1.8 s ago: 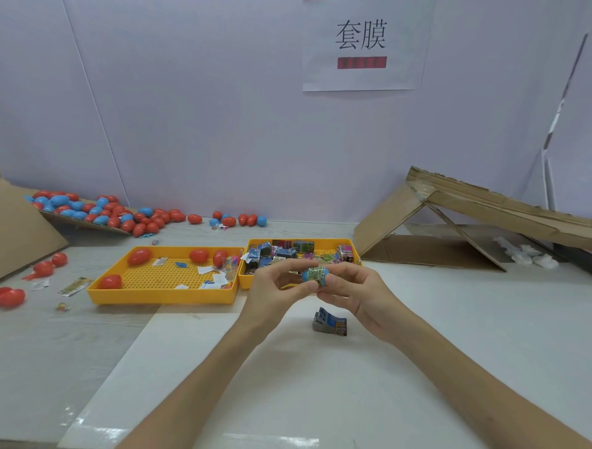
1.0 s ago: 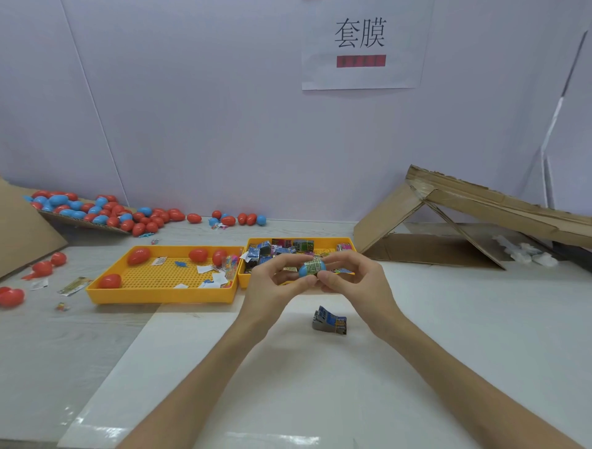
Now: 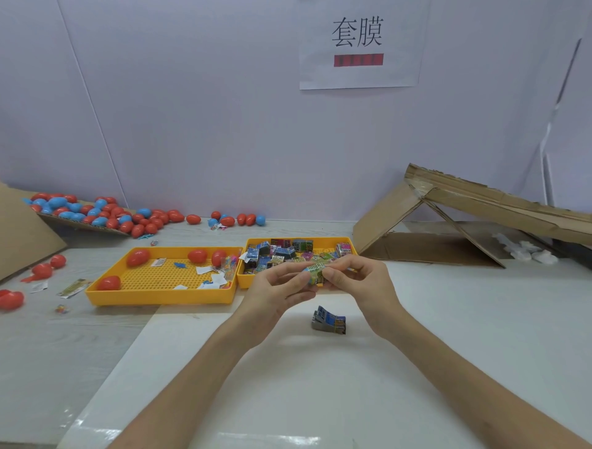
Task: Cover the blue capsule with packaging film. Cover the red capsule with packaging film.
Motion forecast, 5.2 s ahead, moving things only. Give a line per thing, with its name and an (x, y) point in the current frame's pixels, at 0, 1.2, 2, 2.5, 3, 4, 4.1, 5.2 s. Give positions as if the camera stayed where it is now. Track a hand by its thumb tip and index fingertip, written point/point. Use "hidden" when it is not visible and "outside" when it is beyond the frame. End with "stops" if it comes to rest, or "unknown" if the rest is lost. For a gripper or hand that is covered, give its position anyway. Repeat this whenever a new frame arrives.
blue capsule with green film: (315, 274) (347, 240) (538, 204) hidden hidden hidden hidden hidden
stack of packaging films: (328, 322) (329, 322) (326, 319) (314, 284) (312, 282) (312, 282) (311, 280) (325, 313)
left hand: (308, 274)/(316, 265) (335, 316)/(342, 305) (327, 324)/(333, 313) (313, 283)/(307, 276) (308, 277)/(308, 269) (305, 276)/(305, 273) (304, 275)/(304, 272) (318, 299)/(317, 286)
right hand: (325, 272)/(325, 272) (348, 244)/(347, 233) (353, 260)/(343, 262) (327, 284)/(316, 275) (325, 286)/(322, 274) (329, 280)/(323, 275) (329, 279)/(324, 274) (350, 266)/(345, 253)

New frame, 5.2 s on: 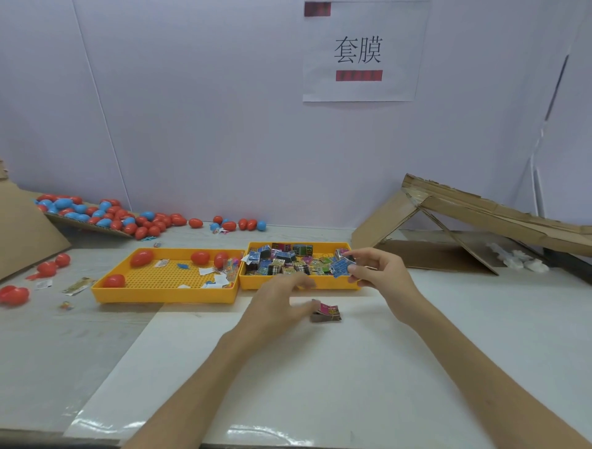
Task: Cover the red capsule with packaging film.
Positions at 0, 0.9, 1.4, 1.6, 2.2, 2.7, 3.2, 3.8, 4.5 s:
blue packaging film sleeve: (340, 267) (338, 269) (325, 279) (316, 281) (310, 285) (322, 278) (321, 279) (319, 281) (325, 275)
red capsule: (201, 257) (198, 257) (294, 271) (288, 277) (284, 282) (287, 279) (300, 277) (304, 282) (306, 282)
left hand: (318, 300)/(317, 287) (191, 264)/(192, 260) (312, 276)/(315, 265) (311, 274)/(313, 261) (310, 278)/(304, 287) (291, 269)/(304, 264) (299, 264)/(311, 265) (307, 274)/(311, 273) (306, 272)/(312, 270)
right hand: (349, 268)/(345, 256) (344, 273)/(339, 258) (327, 281)/(327, 263) (316, 286)/(312, 262) (310, 285)/(316, 283) (321, 274)/(320, 276) (322, 278)/(322, 277) (318, 276)/(320, 277) (324, 271)/(325, 269)

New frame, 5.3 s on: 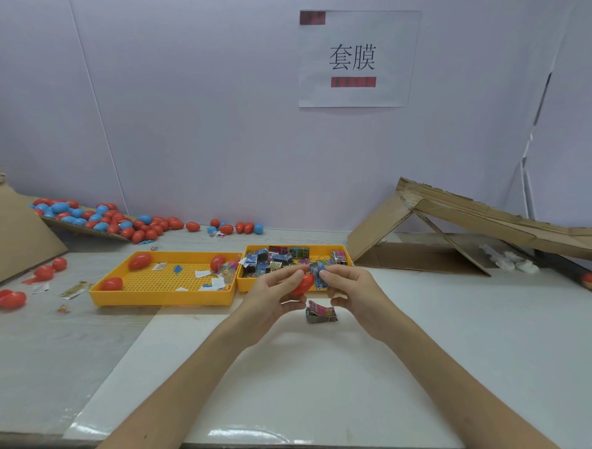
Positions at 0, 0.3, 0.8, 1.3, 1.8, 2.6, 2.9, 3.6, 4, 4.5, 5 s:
blue packaging film sleeve: (318, 276) (317, 275) (313, 276) (308, 277) (305, 281) (306, 283) (305, 284) (307, 278) (308, 278) (312, 275) (313, 275)
left hand: (305, 273)/(314, 267) (304, 272)/(313, 271) (303, 270)/(308, 271) (301, 269)/(303, 274) (299, 270)/(301, 275) (299, 272)/(300, 281) (302, 273)/(299, 282) (303, 279)/(300, 277) stops
right hand: (317, 273)/(313, 276) (317, 273)/(313, 275) (317, 271)/(313, 274) (311, 280)/(312, 279) (307, 285)/(309, 281) (308, 288)/(310, 287) (309, 287)/(306, 285) (307, 287)/(310, 275) (312, 280)/(311, 280) (314, 276)/(315, 277) (316, 278)/(314, 283)

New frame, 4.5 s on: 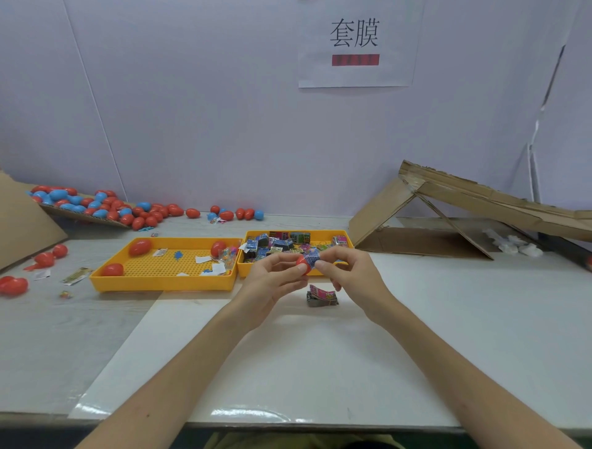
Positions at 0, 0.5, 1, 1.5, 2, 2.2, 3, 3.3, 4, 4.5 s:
blue packaging film sleeve: (313, 259) (314, 259) (315, 257) (314, 260) (311, 261) (311, 260) (314, 261) (312, 260) (303, 249) (304, 248)
left hand: (304, 267)/(304, 258) (307, 267)/(303, 260) (309, 267)/(303, 260) (307, 267)/(303, 260) (305, 263)/(302, 260) (303, 262)/(302, 260) (306, 263)/(308, 257) (304, 260)/(309, 254) (297, 249)/(312, 253) (300, 251)/(317, 256)
right hand: (315, 261)/(316, 261) (317, 262)/(315, 267) (318, 261)/(316, 266) (317, 266)/(318, 269) (312, 268)/(313, 267) (312, 269)/(314, 262) (307, 273)/(316, 241) (311, 270)/(318, 240) (307, 270)/(313, 247) (315, 263)/(316, 247)

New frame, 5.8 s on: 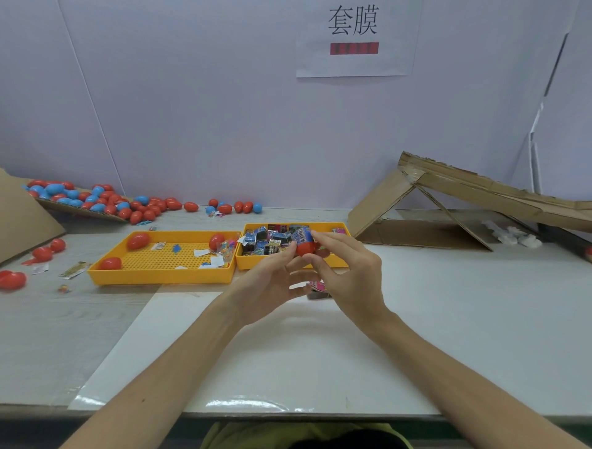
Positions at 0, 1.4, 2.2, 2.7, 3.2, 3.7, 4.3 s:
blue packaging film sleeve: (302, 237) (301, 242) (308, 251) stops
left hand: (298, 237)/(321, 245) (302, 239)/(327, 247) (302, 248)/(308, 235) (302, 251)/(308, 233) (302, 251)/(304, 233) (302, 253)/(306, 240) (302, 248)/(307, 239)
right hand: (310, 254)/(317, 232) (311, 254)/(313, 239) (316, 249)/(313, 242) stops

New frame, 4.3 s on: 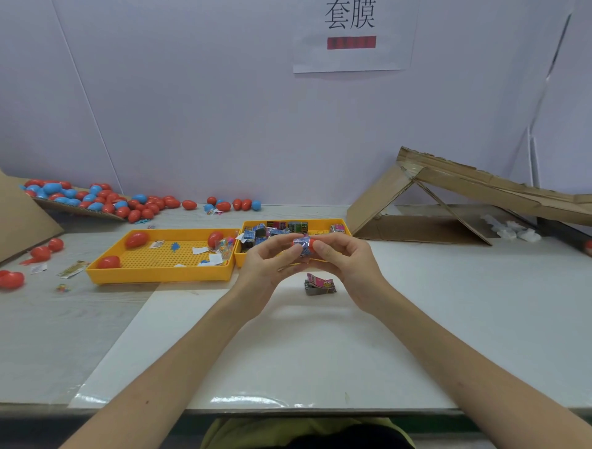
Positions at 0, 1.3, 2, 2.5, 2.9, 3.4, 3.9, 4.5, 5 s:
left hand: (300, 244)/(305, 235) (307, 251)/(304, 231) (302, 253)/(307, 242) (303, 248)/(312, 237) (300, 244)/(310, 240) (298, 246)/(308, 241) (295, 242)/(306, 235) (298, 243)/(312, 240) (286, 235)/(298, 239)
right hand: (316, 242)/(308, 239) (317, 242)/(312, 239) (313, 251)/(309, 235) (312, 250)/(304, 249) (306, 256)/(302, 239) (306, 258)/(301, 243) (309, 253)/(306, 231) stops

